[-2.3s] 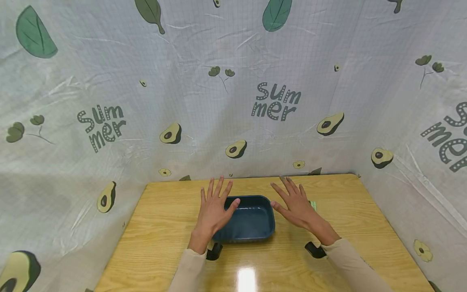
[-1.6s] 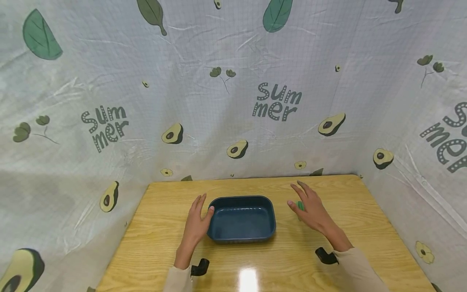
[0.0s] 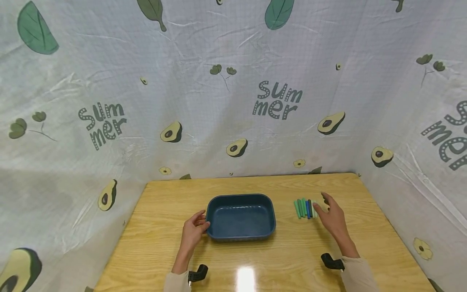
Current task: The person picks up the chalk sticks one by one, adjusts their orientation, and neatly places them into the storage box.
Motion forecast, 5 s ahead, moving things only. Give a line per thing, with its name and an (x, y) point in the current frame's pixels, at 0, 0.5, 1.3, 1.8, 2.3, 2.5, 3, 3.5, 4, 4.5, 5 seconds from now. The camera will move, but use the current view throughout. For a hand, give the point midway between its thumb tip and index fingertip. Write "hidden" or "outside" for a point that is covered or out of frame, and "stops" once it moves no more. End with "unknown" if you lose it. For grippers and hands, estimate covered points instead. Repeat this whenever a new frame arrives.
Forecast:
light green chalk stick: (316, 205) (316, 205) (316, 205) (316, 205) (314, 206) (314, 206) (316, 205) (316, 206) (310, 203) (304, 200) (289, 199)
right hand: (315, 197) (320, 203) (318, 208) (315, 208) (316, 208) (317, 209) (316, 207) (313, 205) (309, 199) (302, 195) (288, 195)

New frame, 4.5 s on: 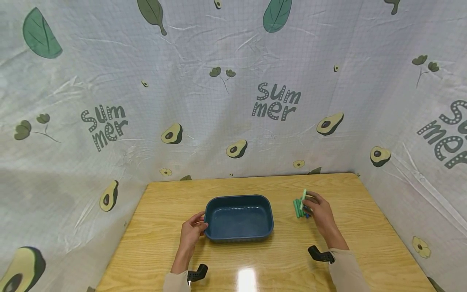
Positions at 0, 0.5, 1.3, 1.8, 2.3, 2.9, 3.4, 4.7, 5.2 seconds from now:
light green chalk stick: (303, 200) (288, 198) (262, 203) (246, 208) (234, 214) (228, 220) (213, 227) stops
right hand: (302, 194) (287, 194) (260, 199) (244, 204) (233, 210) (226, 217) (227, 215) (276, 195) (293, 197)

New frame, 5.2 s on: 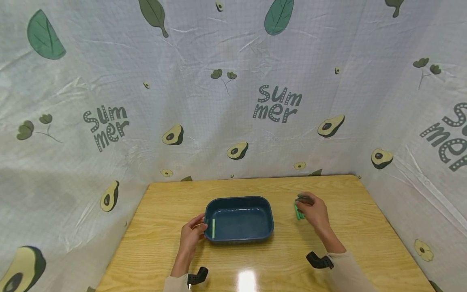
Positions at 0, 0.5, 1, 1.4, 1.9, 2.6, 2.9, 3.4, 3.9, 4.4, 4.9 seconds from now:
right hand: (294, 198) (305, 202) (310, 205) (313, 207) (313, 209) (312, 210) (313, 210) (314, 208) (313, 207) (309, 207) (302, 202)

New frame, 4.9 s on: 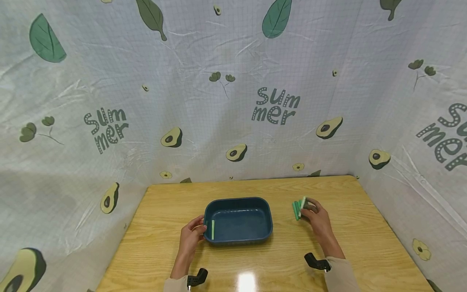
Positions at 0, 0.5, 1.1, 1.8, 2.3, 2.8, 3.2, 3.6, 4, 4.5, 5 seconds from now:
pale yellow-green chalk stick: (302, 207) (291, 208) (279, 206) (261, 206) (246, 212) (234, 217) (227, 222) (224, 227) (215, 230) stops
right hand: (300, 203) (290, 202) (279, 200) (260, 201) (245, 206) (233, 213) (226, 217) (222, 222) (222, 222) (227, 212) (247, 204)

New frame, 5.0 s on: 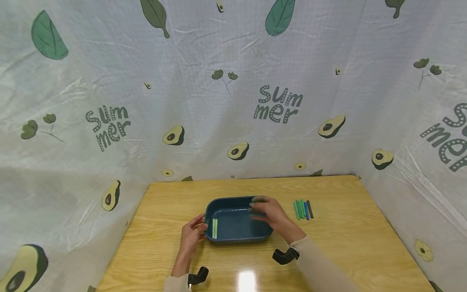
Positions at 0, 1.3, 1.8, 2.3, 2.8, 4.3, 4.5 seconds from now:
right hand: (249, 202) (298, 200) (308, 202) (313, 204) (313, 206) (308, 209) (308, 209)

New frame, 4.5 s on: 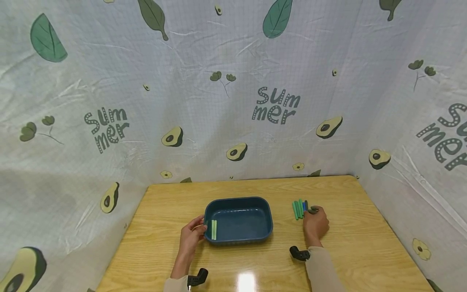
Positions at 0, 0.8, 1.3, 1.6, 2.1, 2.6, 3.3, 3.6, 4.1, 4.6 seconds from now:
dark gray chalk stick: (307, 207) (307, 206) (307, 206) (306, 207) (301, 207) (291, 208) (278, 205) (271, 205) (255, 207) (241, 210)
right hand: (307, 209) (309, 210) (308, 209) (306, 208) (300, 206) (289, 204) (277, 202) (269, 202) (254, 204) (240, 208)

